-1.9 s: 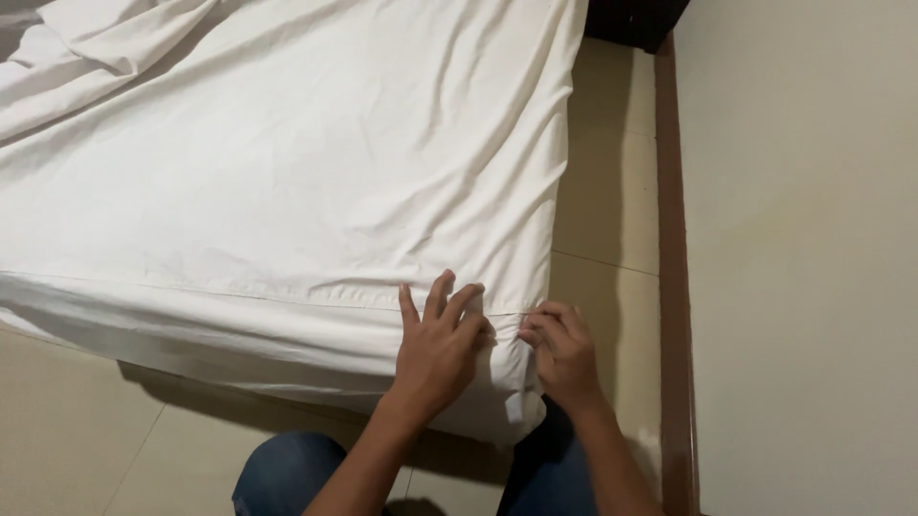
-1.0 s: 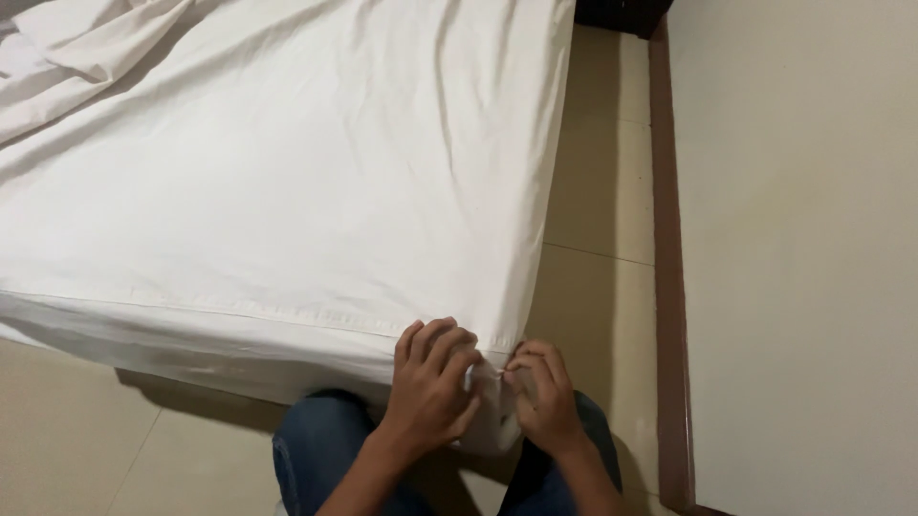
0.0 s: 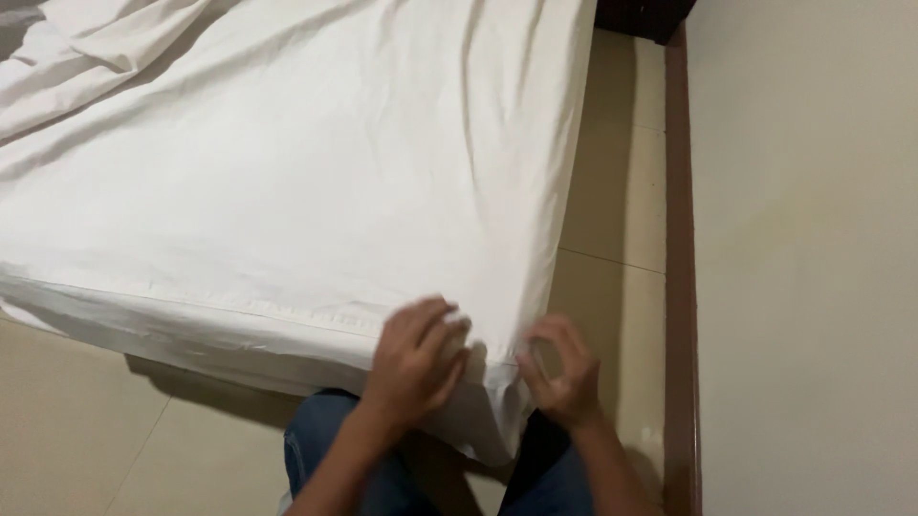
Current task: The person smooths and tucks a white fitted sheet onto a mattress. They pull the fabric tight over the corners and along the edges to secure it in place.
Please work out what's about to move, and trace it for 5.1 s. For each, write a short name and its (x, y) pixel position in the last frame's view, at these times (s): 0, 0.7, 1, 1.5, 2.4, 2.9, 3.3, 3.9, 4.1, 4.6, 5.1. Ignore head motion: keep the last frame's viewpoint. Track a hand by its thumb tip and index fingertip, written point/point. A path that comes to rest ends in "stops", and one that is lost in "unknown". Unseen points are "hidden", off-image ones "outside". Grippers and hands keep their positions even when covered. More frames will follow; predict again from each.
white fitted sheet: (313, 186) (285, 179) (287, 186) (314, 182) (314, 201) (298, 190) (292, 189) (278, 202) (268, 206) (294, 212) (281, 216)
left hand: (463, 357)/(462, 323) (468, 341)/(459, 285) (468, 346)/(458, 293) (484, 378)/(491, 352) (495, 379)/(495, 364) (445, 313)/(429, 263) (447, 321)/(429, 267) (445, 328)/(433, 279) (460, 352)/(457, 318) (486, 359)/(482, 353) (480, 387)/(489, 362)
right hand: (522, 350)/(531, 335) (480, 334)/(495, 276) (484, 341)/(500, 284) (530, 369)/(536, 323) (536, 357)/(538, 344) (472, 313)/(492, 252) (474, 322)/(490, 261) (479, 336)/(497, 278) (515, 346)/(508, 303) (512, 339)/(507, 331) (504, 379)/(525, 355)

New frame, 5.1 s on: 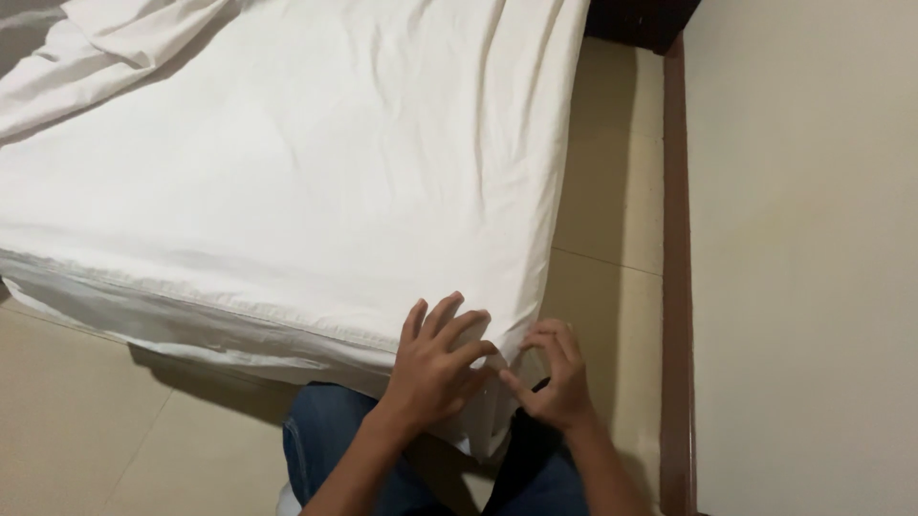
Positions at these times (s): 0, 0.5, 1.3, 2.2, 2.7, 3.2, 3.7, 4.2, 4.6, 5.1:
white fitted sheet: (310, 186) (312, 189) (314, 186) (388, 51) stops
left hand: (482, 374)/(491, 351) (485, 371)/(486, 362) (421, 294)/(399, 247) (311, 233)/(289, 177) outside unknown
right hand: (505, 369)/(526, 346) (512, 381)/(518, 374) (439, 310)/(456, 254) (380, 221)/(404, 160) (154, 46)/outside outside unknown

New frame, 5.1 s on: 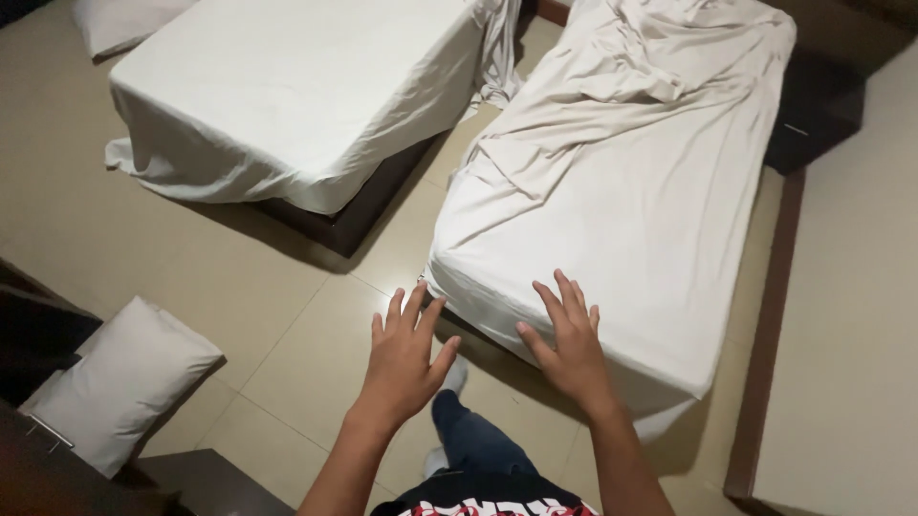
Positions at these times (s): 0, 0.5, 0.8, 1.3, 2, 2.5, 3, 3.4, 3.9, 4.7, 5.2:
left hand: (455, 342)/(440, 298) (404, 233)/(388, 196) (370, 194)/(353, 160) (296, 135)/(281, 101) (331, 72)/(332, 43) (408, 25)/outside outside outside outside outside outside
right hand: (519, 328)/(536, 286) (464, 218)/(475, 182) (423, 176)/(429, 141) (353, 128)/(364, 95) (398, 78)/(420, 56) (459, 39)/(484, 27) (484, 3)/outside outside outside outside outside

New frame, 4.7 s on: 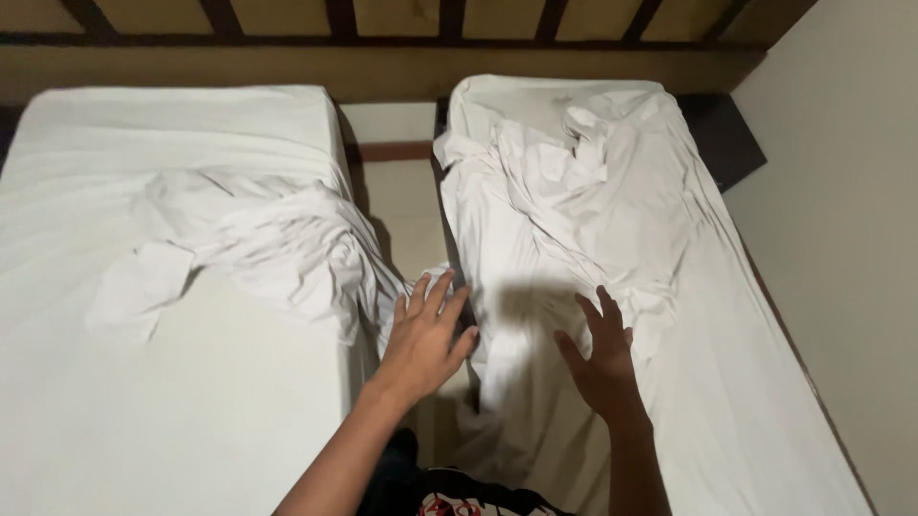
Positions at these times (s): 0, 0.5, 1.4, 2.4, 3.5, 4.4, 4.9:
left hand: (471, 334)/(463, 287) (423, 241)/(420, 203) (497, 142)/(500, 104) (496, 83)/(516, 60) (474, 211)/(499, 203) (413, 244)/(441, 234) (469, 261)/(495, 252)
right hand: (557, 336)/(579, 296) (507, 261)/(528, 227) (566, 163)/(590, 141) (536, 107)/(568, 103) (484, 261)/(516, 271) (417, 303)/(449, 314) (467, 304)/(509, 325)

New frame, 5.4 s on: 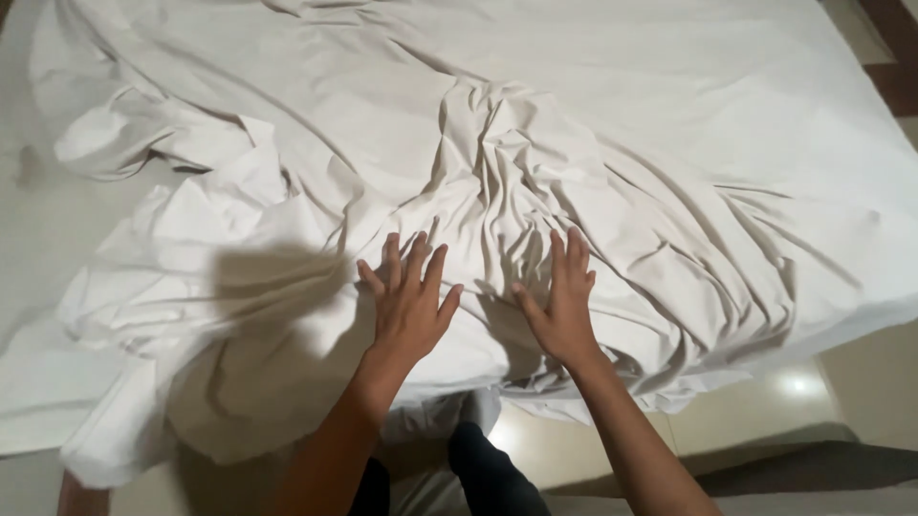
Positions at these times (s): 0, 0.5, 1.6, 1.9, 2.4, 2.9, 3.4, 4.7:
white fitted sheet: (480, 193) (476, 199) (472, 204) (486, 205) (500, 219) (508, 227) (504, 231) (481, 233)
left hand: (458, 289)/(441, 249) (445, 244)/(439, 221) (411, 353)/(404, 330) (483, 322)/(479, 290) (544, 313)/(541, 270) (540, 310)/(536, 277) (532, 299)/(532, 285) (525, 307)/(522, 295)
right hand: (514, 288)/(556, 232) (491, 245)/(512, 202) (498, 349)/(506, 333) (574, 322)/(578, 278) (562, 306)/(601, 272) (565, 312)/(601, 279) (569, 311)/(603, 279) (572, 313)/(592, 301)

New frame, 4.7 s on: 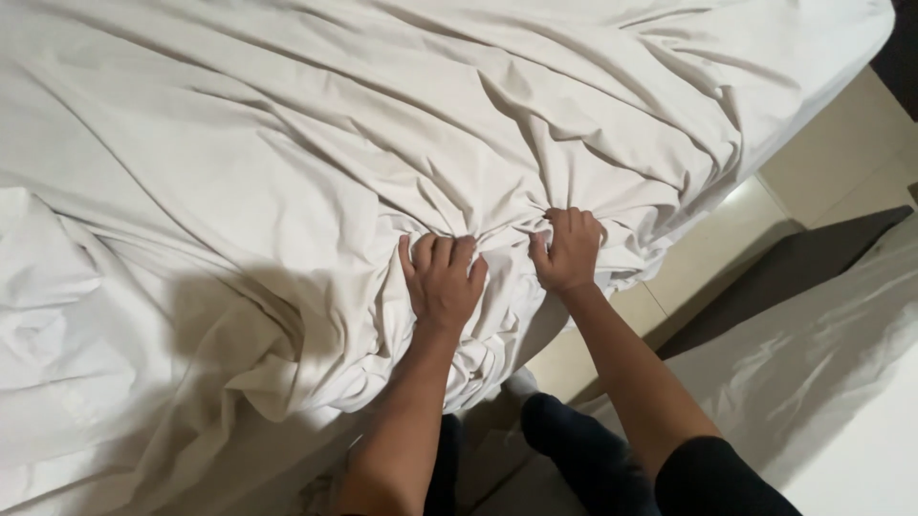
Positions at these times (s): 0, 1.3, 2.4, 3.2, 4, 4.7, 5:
white fitted sheet: (394, 186) (436, 188) (436, 193) (484, 174) (462, 184) (407, 204) (402, 212)
left hand: (479, 256)/(470, 244) (533, 272)/(541, 236) (486, 291)/(479, 285) (543, 244)/(543, 236) (459, 272)/(467, 253) (450, 311)/(454, 298) (361, 292)/(381, 277)
right hand: (530, 236)/(546, 213) (583, 239)/(586, 204) (537, 271)/(540, 266) (579, 238)/(577, 228) (541, 288)/(548, 253) (540, 288)/(532, 276) (493, 302)/(494, 281)

